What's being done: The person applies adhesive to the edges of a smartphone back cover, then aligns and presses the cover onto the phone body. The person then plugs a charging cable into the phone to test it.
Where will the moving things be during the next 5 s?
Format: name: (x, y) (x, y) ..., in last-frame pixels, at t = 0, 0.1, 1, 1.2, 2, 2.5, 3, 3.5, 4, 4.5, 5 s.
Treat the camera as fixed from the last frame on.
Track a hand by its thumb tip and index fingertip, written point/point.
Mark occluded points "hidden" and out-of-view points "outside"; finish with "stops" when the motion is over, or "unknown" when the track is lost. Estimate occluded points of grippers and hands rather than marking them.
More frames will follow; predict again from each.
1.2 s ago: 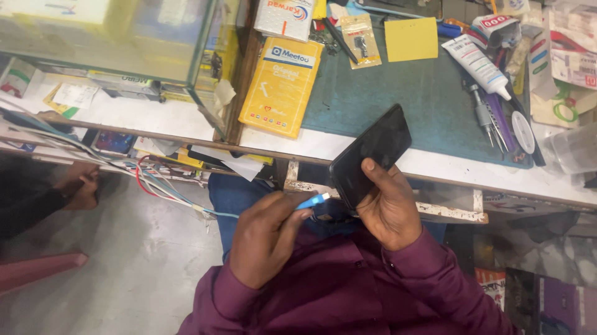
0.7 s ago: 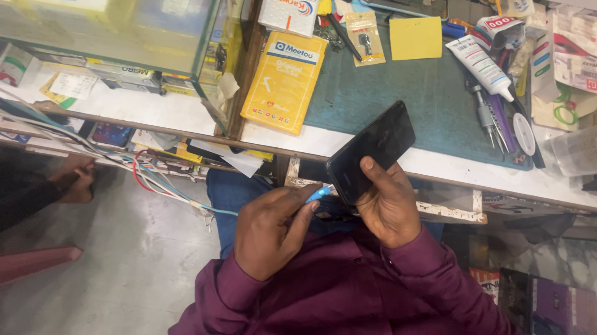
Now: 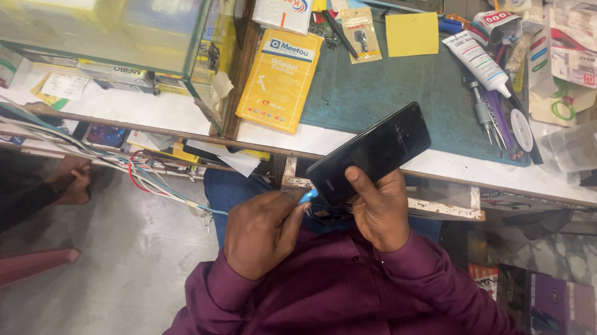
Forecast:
black smartphone: (368, 154) (366, 154) (304, 143) (296, 143) outside outside outside outside stops
blue charging cable: (211, 210) (210, 210) (250, 215) (238, 218) (16, 148) (3, 126) (12, 118) (16, 117) (16, 117) (16, 117) outside
bunch of white, red and dark cables: (136, 171) (136, 171) (136, 171) (136, 171) (136, 171) (136, 171) (136, 171) (136, 171) (136, 171) (111, 173) (87, 193)
left hand: (304, 207)/(306, 189) (304, 206)/(304, 189) (244, 190)/(254, 185) (229, 188)/(238, 184) outside outside outside outside (55, 163)/(32, 161) (162, 180)/(163, 178) (89, 169)/(95, 173)
right hand: (351, 169)/(351, 154) (347, 171)/(348, 156) (289, 183)/(282, 152) (281, 189)/(271, 159) (320, 172)/(316, 157) (315, 181)/(311, 171) stops

